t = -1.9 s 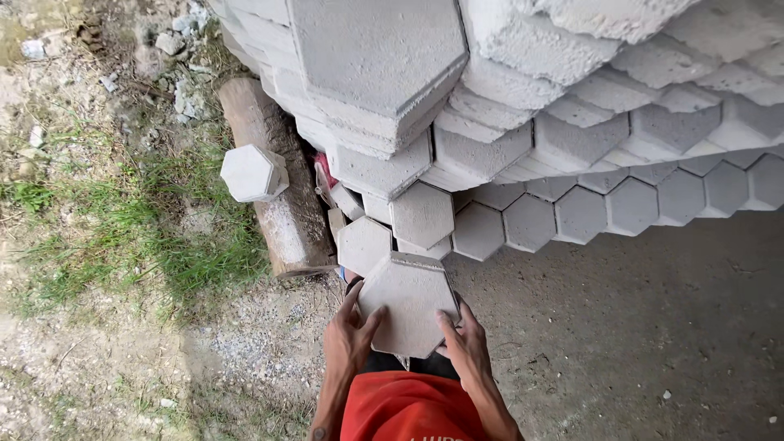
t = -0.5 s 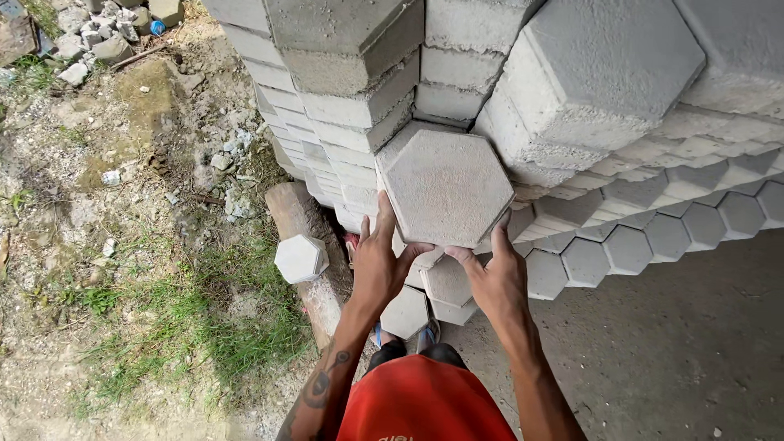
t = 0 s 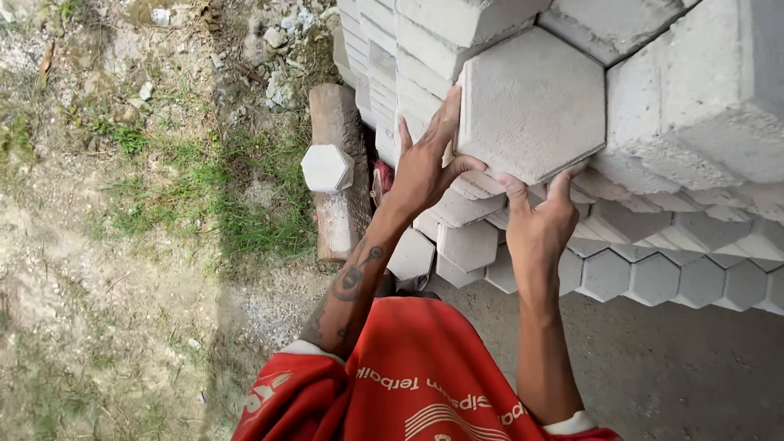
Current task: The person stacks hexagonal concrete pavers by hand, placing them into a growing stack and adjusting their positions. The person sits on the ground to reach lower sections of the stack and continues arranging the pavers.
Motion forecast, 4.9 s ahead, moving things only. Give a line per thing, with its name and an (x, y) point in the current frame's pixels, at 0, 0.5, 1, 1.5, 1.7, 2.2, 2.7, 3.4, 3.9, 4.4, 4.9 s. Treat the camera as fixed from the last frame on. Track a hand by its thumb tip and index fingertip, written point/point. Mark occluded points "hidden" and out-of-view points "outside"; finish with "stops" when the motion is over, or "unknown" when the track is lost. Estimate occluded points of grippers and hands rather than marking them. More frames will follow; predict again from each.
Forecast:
left hand: (487, 166)/(457, 91) (406, 230)/(402, 211) (319, 225)/(316, 215) (284, 166)/(283, 164) (295, 163)/(292, 162) (305, 155)/(299, 152) (309, 159)/(304, 158) (316, 166)/(313, 164) (303, 152)/(307, 147) (404, 267)/(407, 259) (436, 279)/(435, 275)
right hand: (503, 174)/(571, 157) (481, 247)/(477, 227) (344, 222)/(344, 213) (319, 167)/(330, 166) (319, 157)/(335, 155) (335, 158)/(352, 150) (329, 148)/(339, 145) (330, 154)/(343, 152) (324, 160)/(335, 156) (421, 290)/(422, 275) (491, 274)/(498, 272)

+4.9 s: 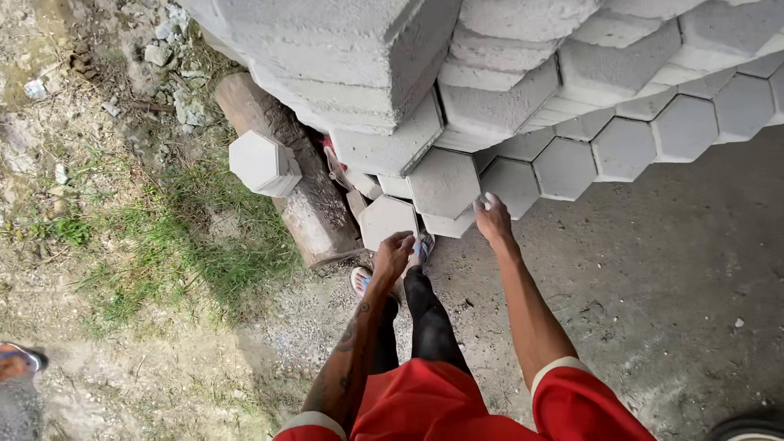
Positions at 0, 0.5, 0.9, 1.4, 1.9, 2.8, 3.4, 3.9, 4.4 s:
gray hexagonal concrete paver: (443, 184) (446, 189) (447, 193) (438, 242) (404, 291) outside outside outside outside
left hand: (413, 238)/(413, 233) (422, 201)/(410, 188) (418, 196)/(407, 185) (416, 239)/(403, 225) (320, 315)/(298, 241) unknown
right hand: (477, 203)/(488, 197) (467, 209)/(475, 210) (470, 191)/(483, 184) (463, 249)/(477, 243) (497, 317)/(519, 252) unknown

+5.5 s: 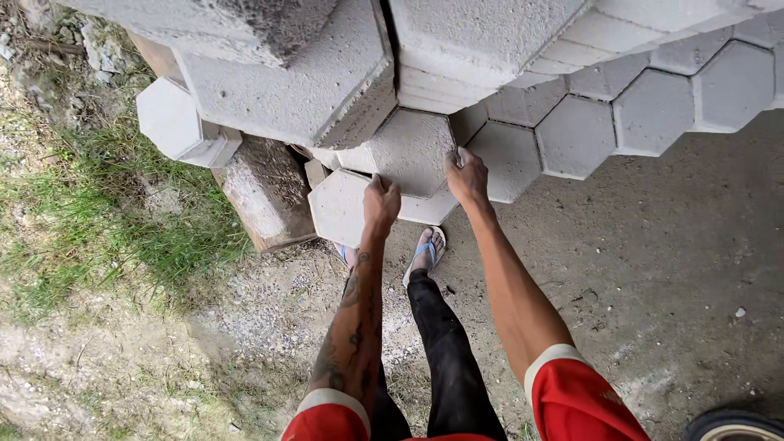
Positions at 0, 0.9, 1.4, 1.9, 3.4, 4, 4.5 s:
gray hexagonal concrete paver: (413, 151) (437, 229) (400, 356) hidden hidden hidden hidden
left hand: (395, 187)/(396, 186) (417, 243)/(397, 217) (310, 439)/(279, 365) unknown
right hand: (450, 155)/(459, 151) (471, 235)/(486, 223) (487, 405)/(514, 333) unknown

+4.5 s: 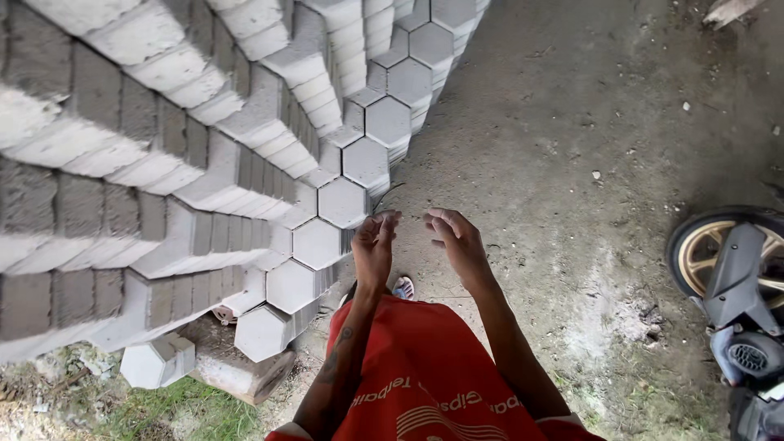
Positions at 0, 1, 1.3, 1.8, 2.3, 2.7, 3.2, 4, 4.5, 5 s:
left hand: (391, 216)/(397, 214) outside outside outside outside outside outside outside outside outside
right hand: (436, 219)/(429, 209) outside outside outside outside outside outside outside outside outside

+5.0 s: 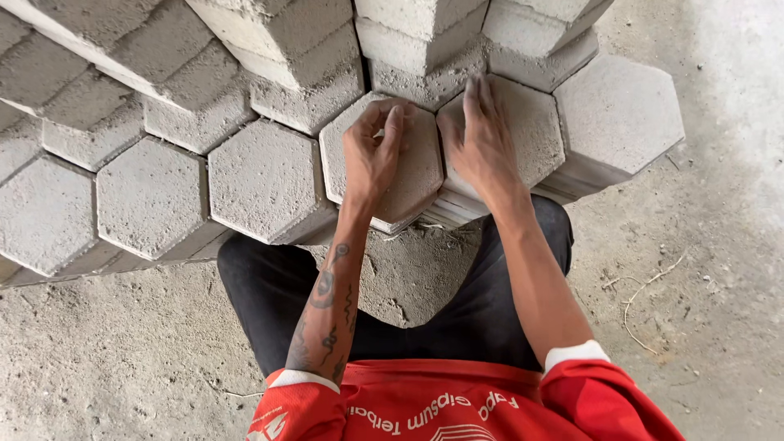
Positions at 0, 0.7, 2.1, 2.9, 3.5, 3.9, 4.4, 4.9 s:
left hand: (399, 111)/(409, 105) (390, 120)/(383, 95) (371, 137)/(367, 107) (373, 138)/(372, 112) (405, 145)/(406, 123) (364, 165)/(359, 138) (362, 145)/(362, 123) (370, 140)/(375, 123)
right hand: (444, 119)/(472, 77) (440, 104)/(436, 88) (436, 92)/(457, 58) (451, 118)/(470, 91) (431, 158)/(429, 133) (406, 163)/(419, 129) (411, 158)/(406, 127) (445, 142)/(453, 114)

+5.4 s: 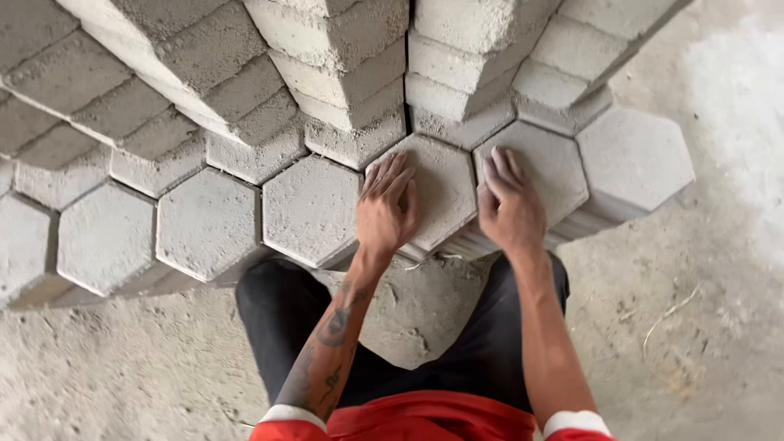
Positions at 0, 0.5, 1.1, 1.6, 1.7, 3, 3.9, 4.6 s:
left hand: (411, 185)/(413, 172) (398, 185)/(409, 172) (371, 174)/(379, 157) (366, 158)/(364, 144) (360, 160)/(362, 147) (374, 154)/(377, 141) (352, 164)/(355, 148) (322, 163)/(328, 154)
right hand: (483, 185)/(484, 160) (471, 183)/(484, 161) (406, 168)/(436, 142) (381, 127)/(407, 105) (394, 135)/(398, 99) (406, 123)/(405, 118) (413, 147)/(418, 112) (376, 142)/(374, 125)

